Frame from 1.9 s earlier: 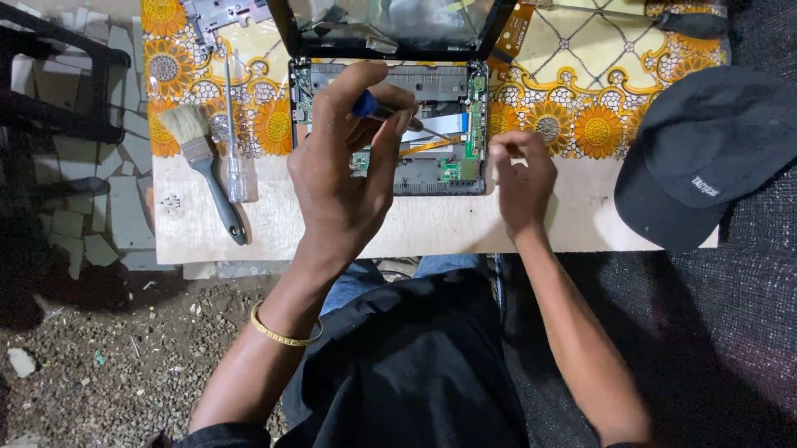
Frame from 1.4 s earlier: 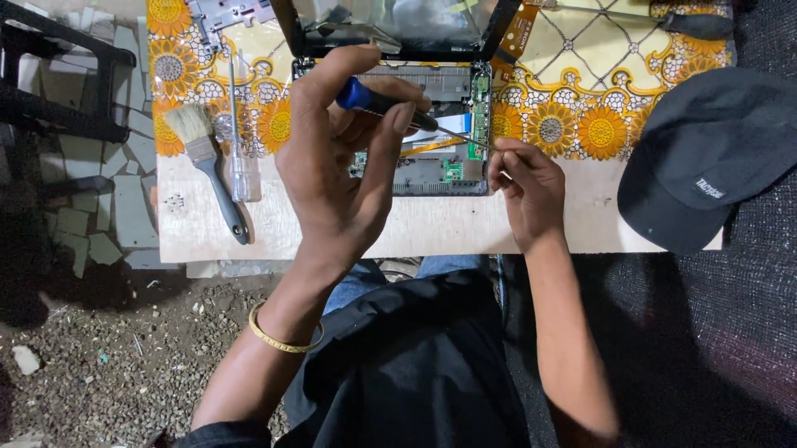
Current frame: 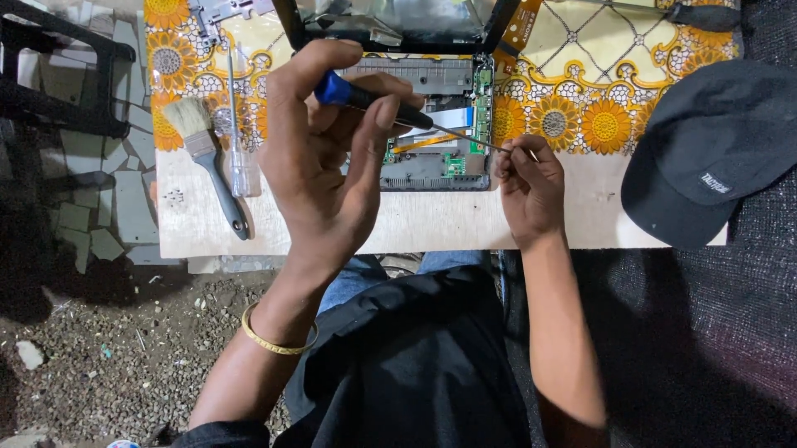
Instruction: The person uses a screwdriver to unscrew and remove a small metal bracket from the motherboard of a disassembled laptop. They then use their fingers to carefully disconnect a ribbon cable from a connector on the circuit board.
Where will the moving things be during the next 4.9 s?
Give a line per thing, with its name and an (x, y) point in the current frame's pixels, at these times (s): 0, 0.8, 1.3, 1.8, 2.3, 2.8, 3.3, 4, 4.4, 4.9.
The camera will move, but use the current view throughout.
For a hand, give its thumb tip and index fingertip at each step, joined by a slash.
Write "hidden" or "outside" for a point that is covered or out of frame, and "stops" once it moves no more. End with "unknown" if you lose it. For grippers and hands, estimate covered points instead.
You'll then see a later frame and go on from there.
black screwdriver with blue cap: (413, 117) (381, 122) (257, 117) (124, 157) (201, 167) (240, 157) (280, 144) (292, 143) (294, 143) (299, 143)
left hand: (384, 102)/(356, 65) (350, 111)/(317, 82) (211, 103)/(152, 74) (51, 154)/outside (160, 159)/(111, 143) (229, 147)/(189, 125) (269, 134)/(241, 106) (283, 133)/(257, 106) (288, 135)/(258, 107) (292, 133)/(269, 104)
right hand: (514, 153)/(517, 145) (501, 150)/(494, 138) (480, 148)/(471, 142) (394, 147)/(395, 141) (390, 160)/(391, 150) stops

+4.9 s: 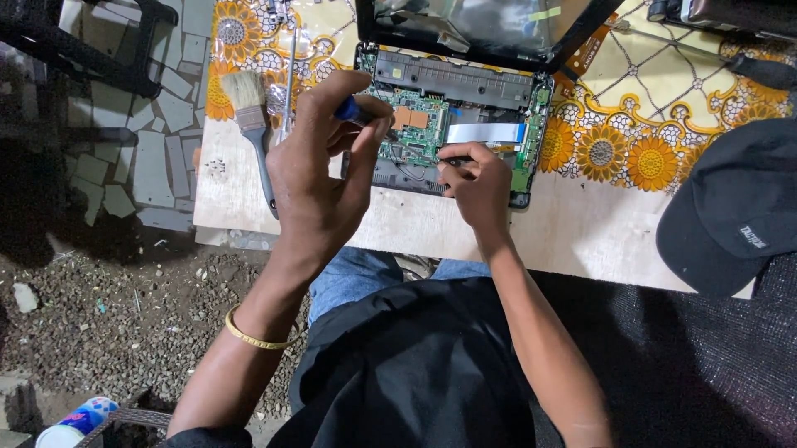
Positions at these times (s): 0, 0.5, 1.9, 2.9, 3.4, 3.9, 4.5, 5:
black screwdriver with blue cap: (384, 132) hidden (376, 137) (348, 137) (351, 158) (270, 127) (254, 116) (256, 114)
left hand: (376, 120)/(366, 88) (419, 150)/(447, 118) (362, 121)/(352, 94) (284, 112)/(270, 70) (310, 150)/(305, 127) (210, 117)/(207, 90) (211, 88)/(207, 72) (215, 89)/(210, 69)
right hand: (441, 164)/(437, 157) (441, 164)/(439, 156) (438, 164)/(437, 160) (469, 173)/(462, 167) (464, 170)/(453, 160) (457, 161)/(445, 151) (439, 165)/(438, 159) (439, 165)/(438, 160)

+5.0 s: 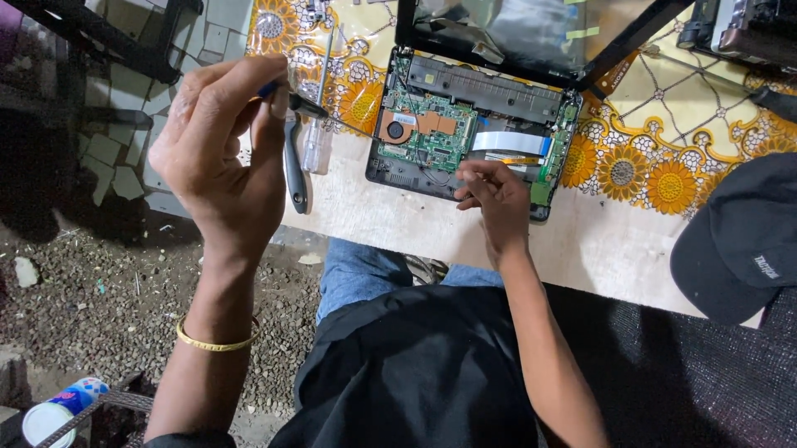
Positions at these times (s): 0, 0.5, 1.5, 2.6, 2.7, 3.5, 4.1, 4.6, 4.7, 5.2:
black screwdriver with blue cap: (314, 109) (299, 120) (290, 143) (298, 116) (313, 119) (325, 117) (324, 115) (325, 115) (326, 116) (333, 122)
left hand: (277, 82)/(278, 62) (249, 89)/(240, 73) (187, 116)/(172, 74) (249, 89)/(239, 72) (282, 98)/(276, 79) (306, 103)/(314, 87) (302, 96)/(310, 80) (302, 94)/(312, 82) (306, 96)/(313, 80) (314, 113)/(325, 82)
right hand: (466, 172)/(465, 168) (391, 154)/(393, 132) (452, 186)/(440, 178) (440, 148)/(443, 141) (421, 145)/(430, 130) (396, 142)/(418, 129) stops

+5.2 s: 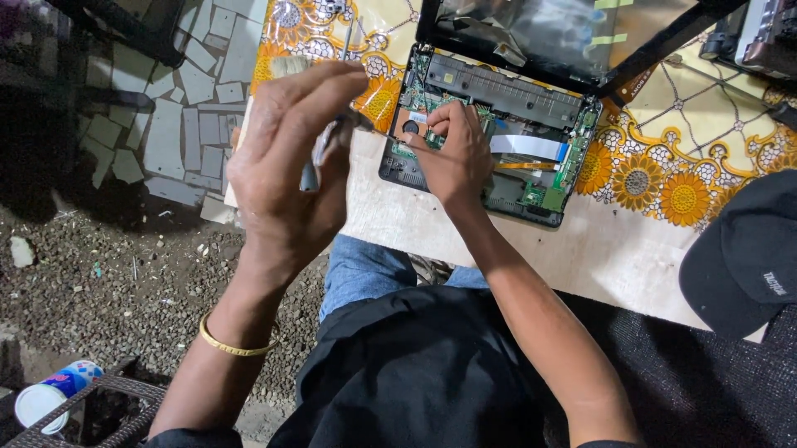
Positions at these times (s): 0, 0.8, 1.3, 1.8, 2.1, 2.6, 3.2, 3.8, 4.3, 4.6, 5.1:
black screwdriver with blue cap: (361, 122) (396, 131) (393, 121) (391, 111) (390, 104) (395, 94) hidden hidden hidden hidden hidden
left hand: (341, 112)/(357, 81) (405, 128)/(423, 100) (384, 90)/(394, 56) (411, 80)/(399, 36) (437, 88)/(430, 47) (430, 87)/(428, 41) (404, 76)/(411, 37) (423, 75)/(430, 45) (407, 74)/(432, 32) (425, 71)/(444, 31) (416, 67)/(436, 33)
right hand: (411, 141)/(433, 128) (405, 140)/(388, 126) (368, 121)/(371, 87) (368, 103)/(383, 99) (382, 100)/(411, 125) (402, 85)/(420, 98) (387, 84)/(407, 88) (388, 93)/(406, 64) (383, 111)/(388, 92) (394, 81)/(400, 73) (380, 95)/(390, 72)

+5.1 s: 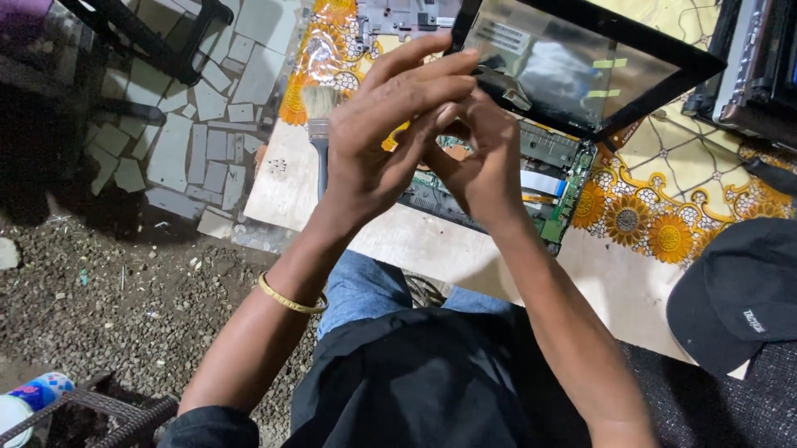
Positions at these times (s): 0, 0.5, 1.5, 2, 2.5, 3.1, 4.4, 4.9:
left hand: (453, 108)/(472, 83) (447, 108)/(466, 80) (458, 128)/(476, 99) (457, 118)/(463, 95) (434, 132)/(474, 110) (437, 122)/(444, 98) unknown
right hand: (411, 128)/(421, 110) (416, 133)/(421, 118) (437, 159)/(444, 139) (426, 160)/(434, 158) (424, 133)/(426, 137) (411, 145)/(428, 114) (606, 282)/(604, 284) (626, 263)/(636, 265)

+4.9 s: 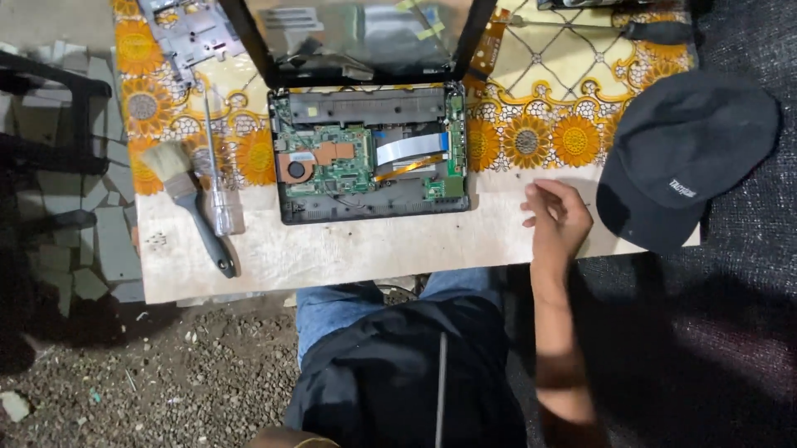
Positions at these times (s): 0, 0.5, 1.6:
black screwdriver with blue cap: hidden (303, 435) (267, 359)
right hand: (528, 188)/(538, 185) (512, 183)/(512, 178) (411, 313)/(406, 309)

